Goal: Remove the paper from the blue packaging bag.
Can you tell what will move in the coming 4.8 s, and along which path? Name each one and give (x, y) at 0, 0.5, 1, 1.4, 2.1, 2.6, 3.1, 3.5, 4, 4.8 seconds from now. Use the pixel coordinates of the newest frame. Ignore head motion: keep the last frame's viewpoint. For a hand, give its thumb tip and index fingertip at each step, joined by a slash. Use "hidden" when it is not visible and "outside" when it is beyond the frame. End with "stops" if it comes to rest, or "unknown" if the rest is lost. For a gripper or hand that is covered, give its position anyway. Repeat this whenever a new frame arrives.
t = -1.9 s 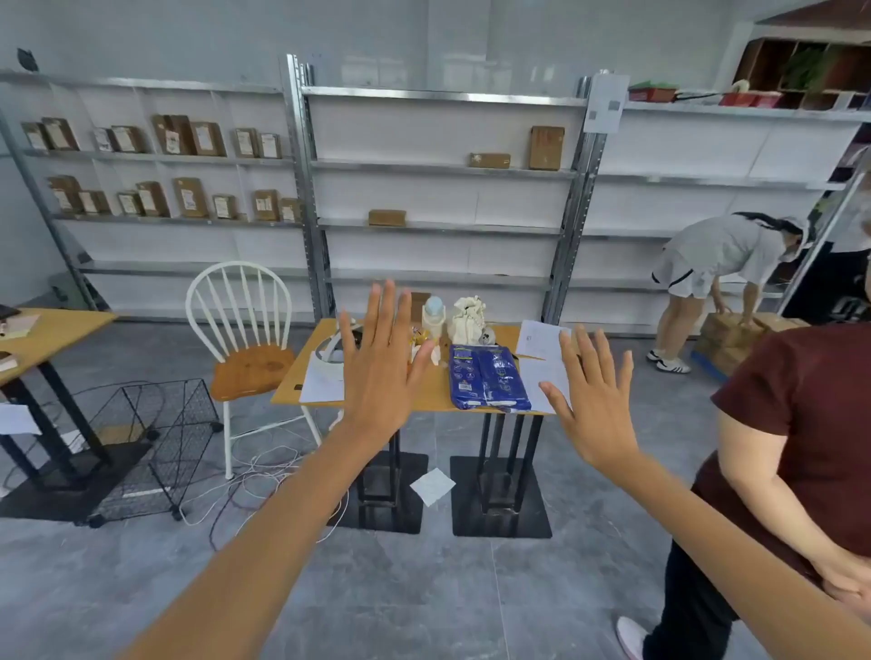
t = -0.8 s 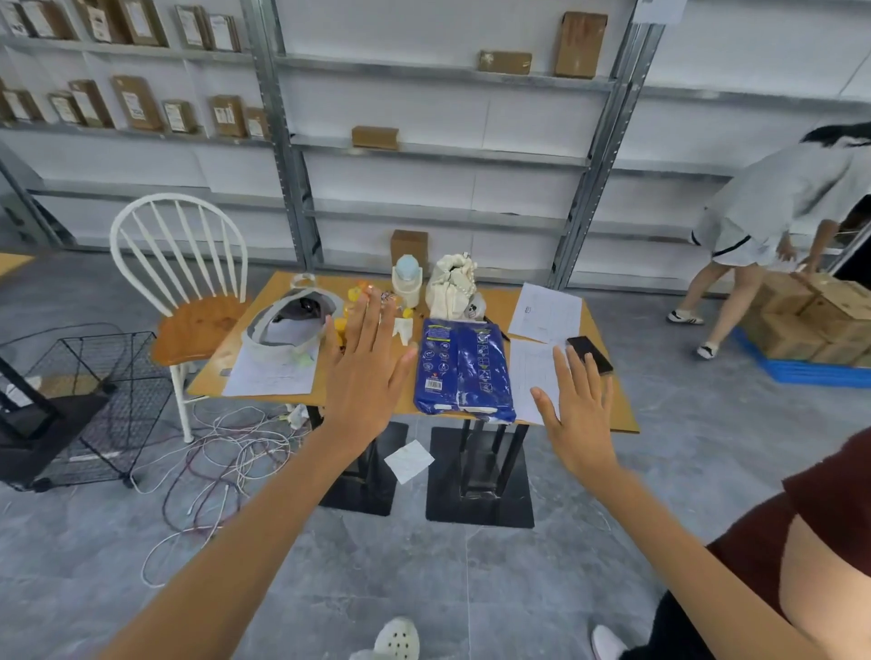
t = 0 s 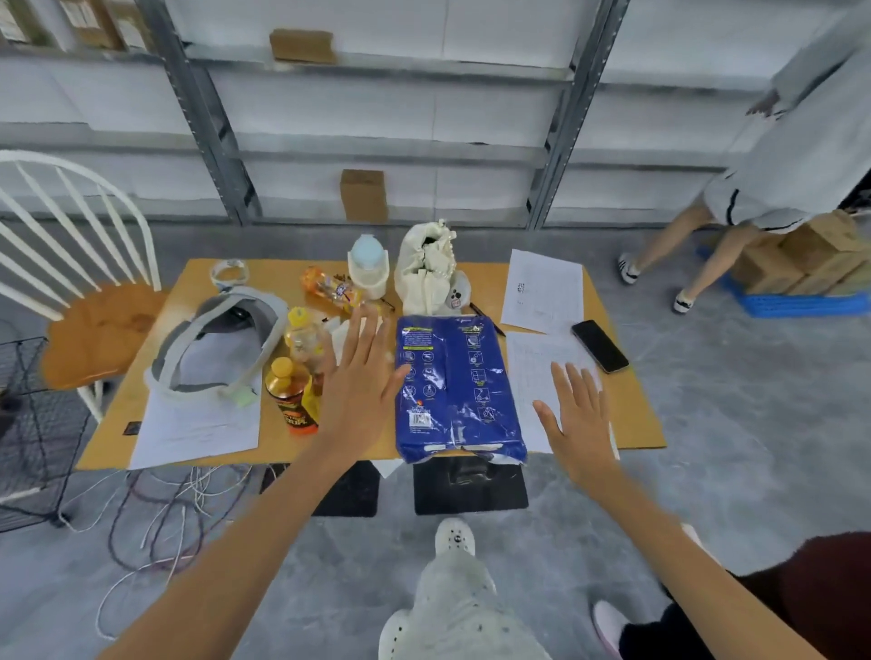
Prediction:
left hand: (406, 359)/(387, 318) (436, 369)/(431, 336) (448, 396)/(455, 386) (450, 399)/(455, 393) (452, 398)/(455, 397) (441, 406)/(448, 403) (437, 458)/(446, 439) (437, 474)/(447, 457) (434, 465)/(450, 455) (433, 562)/(447, 536)
right hand: (539, 397)/(555, 364) (511, 373)/(511, 350) (499, 413)/(496, 386) (501, 412)/(495, 384) (498, 411)/(494, 383) (497, 412)/(493, 384) (495, 413)/(493, 384) (497, 419)/(494, 388) (502, 472)/(502, 434) (498, 441)/(496, 411)

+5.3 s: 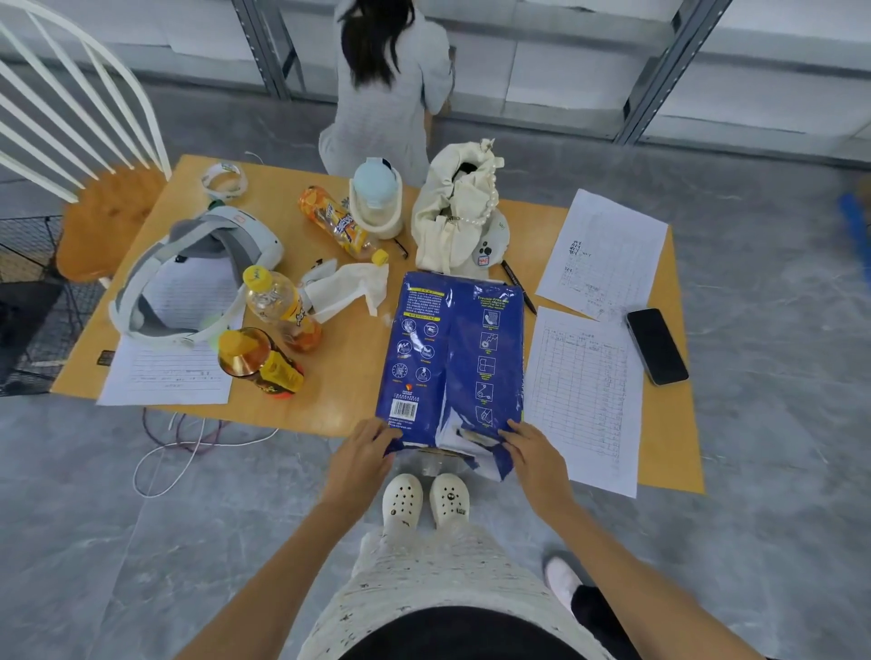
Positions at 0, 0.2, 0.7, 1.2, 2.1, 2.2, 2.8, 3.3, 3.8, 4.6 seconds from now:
left hand: (391, 461)/(394, 440) (415, 448)/(415, 407) (408, 465)/(408, 422) (385, 477)/(399, 440) (411, 467)/(429, 430) (407, 481)/(425, 447) (405, 472)/(413, 459) (412, 440)/(413, 442) (408, 469)/(417, 421) (416, 457)/(417, 439)
right hand: (508, 443)/(501, 428) (520, 440)/(513, 434) (529, 434)/(529, 435) (531, 435)/(525, 438) (482, 441)/(467, 444) (480, 443)/(465, 446) (456, 474)/(440, 453) (435, 479)/(427, 454) (451, 459)/(444, 463) (430, 468)/(430, 470)

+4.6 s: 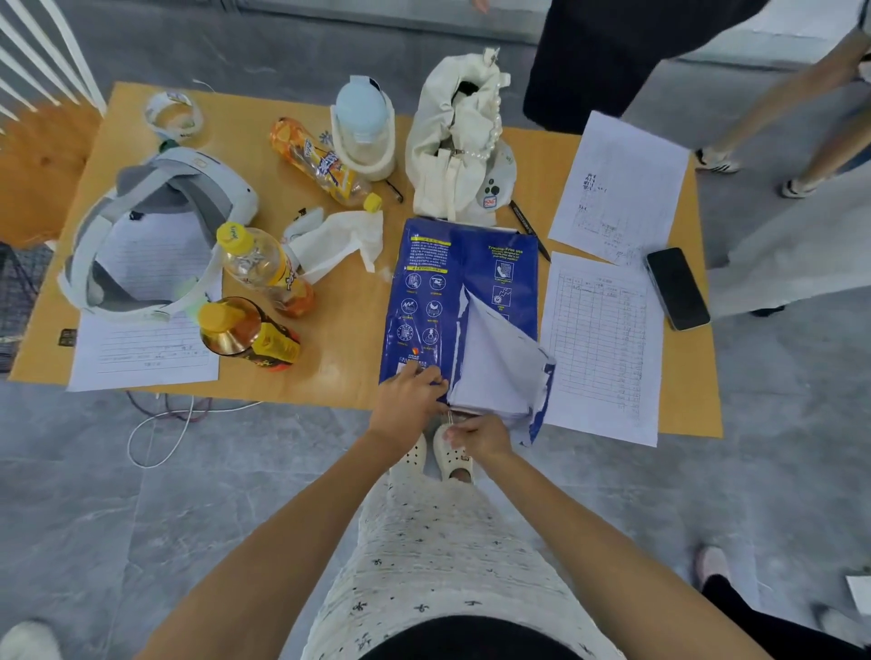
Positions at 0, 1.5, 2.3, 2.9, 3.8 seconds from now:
blue paper packaging bag: (464, 318) (471, 315) (470, 310) (473, 314) (490, 390)
stack of white paper: (483, 372) (479, 362) (477, 362) (478, 364) (486, 342)
left hand: (433, 424)/(433, 406) (446, 421)/(461, 384) (422, 444)/(439, 406) (439, 395)/(448, 377) (435, 359)/(433, 355)
right hand: (447, 433)/(447, 434) (529, 381)/(513, 370) (516, 449)/(508, 399) (522, 401)/(516, 396) (560, 361)/(544, 356)

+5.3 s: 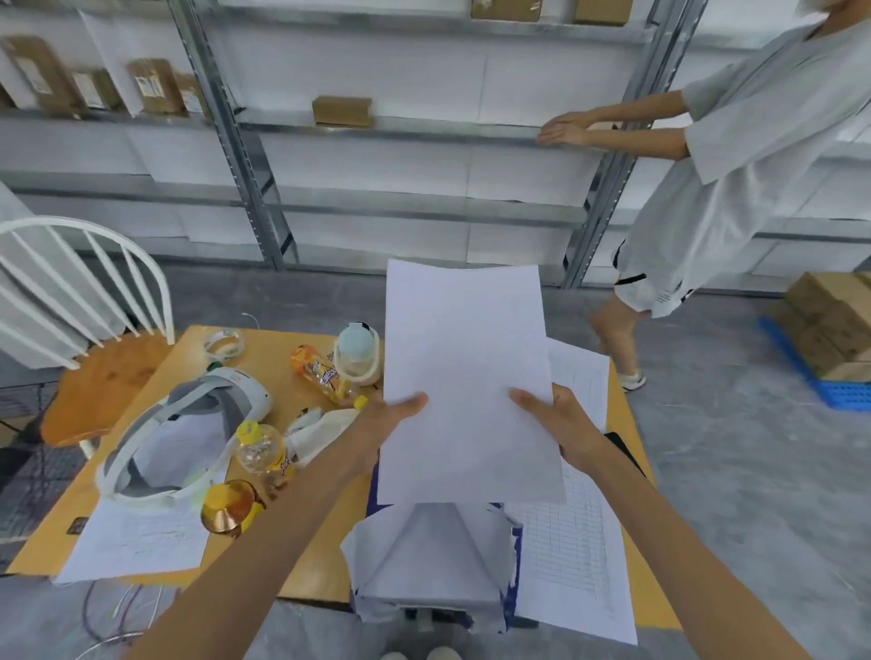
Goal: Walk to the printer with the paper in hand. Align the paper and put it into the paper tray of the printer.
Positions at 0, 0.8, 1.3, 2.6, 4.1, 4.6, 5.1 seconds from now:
stack of white paper: (468, 385) (224, 502) outside hidden hidden hidden hidden
left hand: (429, 396)/(428, 385) (174, 546)/(168, 533) outside unknown
right hand: (509, 387)/(504, 385) (278, 466)/(274, 455) outside unknown

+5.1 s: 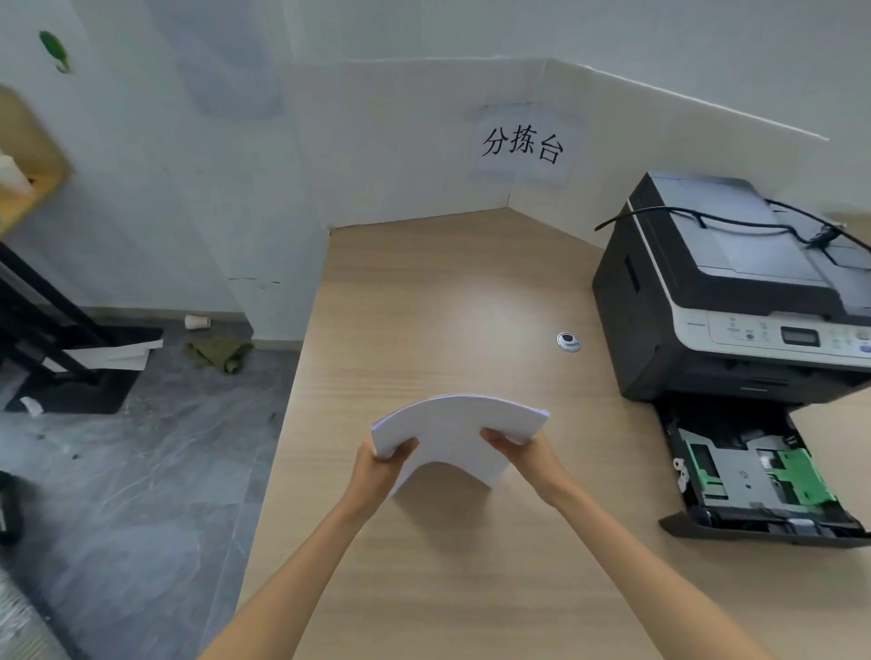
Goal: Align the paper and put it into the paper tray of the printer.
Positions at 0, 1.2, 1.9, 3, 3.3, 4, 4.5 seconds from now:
stack of white paper: (453, 435) (466, 411) (449, 426) (458, 429) (455, 414) (471, 343) (474, 377)
left hand: (411, 447)/(417, 436) (384, 386)/(388, 372) (378, 407)/(389, 393) (396, 442)/(393, 427) (391, 418)/(390, 417) (419, 371)/(435, 374) (404, 383)/(419, 385)
right hand: (486, 433)/(483, 422) (521, 389)/(528, 414) (532, 391)/(552, 411) (515, 435)/(514, 424) (502, 412)/(500, 398) (523, 372)/(519, 359) (623, 361)/(565, 362)

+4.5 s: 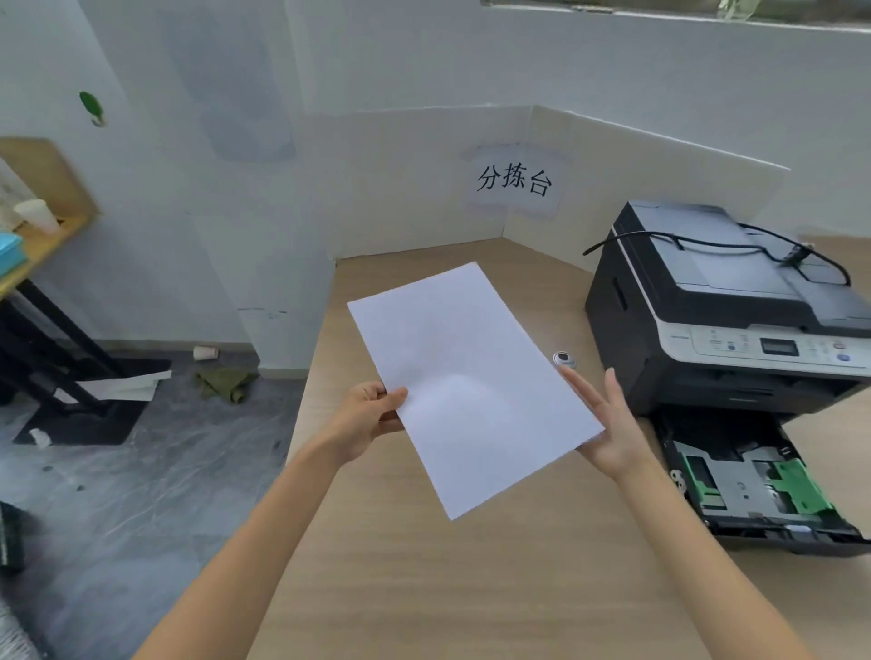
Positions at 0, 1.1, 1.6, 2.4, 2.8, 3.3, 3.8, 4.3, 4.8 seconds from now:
stack of white paper: (471, 384) (729, 538) outside (815, 513) (787, 488) (754, 479) (740, 467) stops
left hand: (406, 391)/(421, 392) (661, 474)/(678, 503) (824, 548)/(846, 568) (745, 486)/(762, 489) (735, 471)/(764, 478) (712, 449)/(694, 446) (693, 435)/(689, 431) (698, 437)/(706, 428) (687, 485)/(683, 466)
right hand: (606, 365)/(555, 370) (822, 565)/(798, 550) outside outside/(862, 507) (836, 477)/(823, 483) (805, 456)/(793, 462) (778, 439)/(781, 439) (784, 440)/(777, 441) (839, 496)/(820, 482)

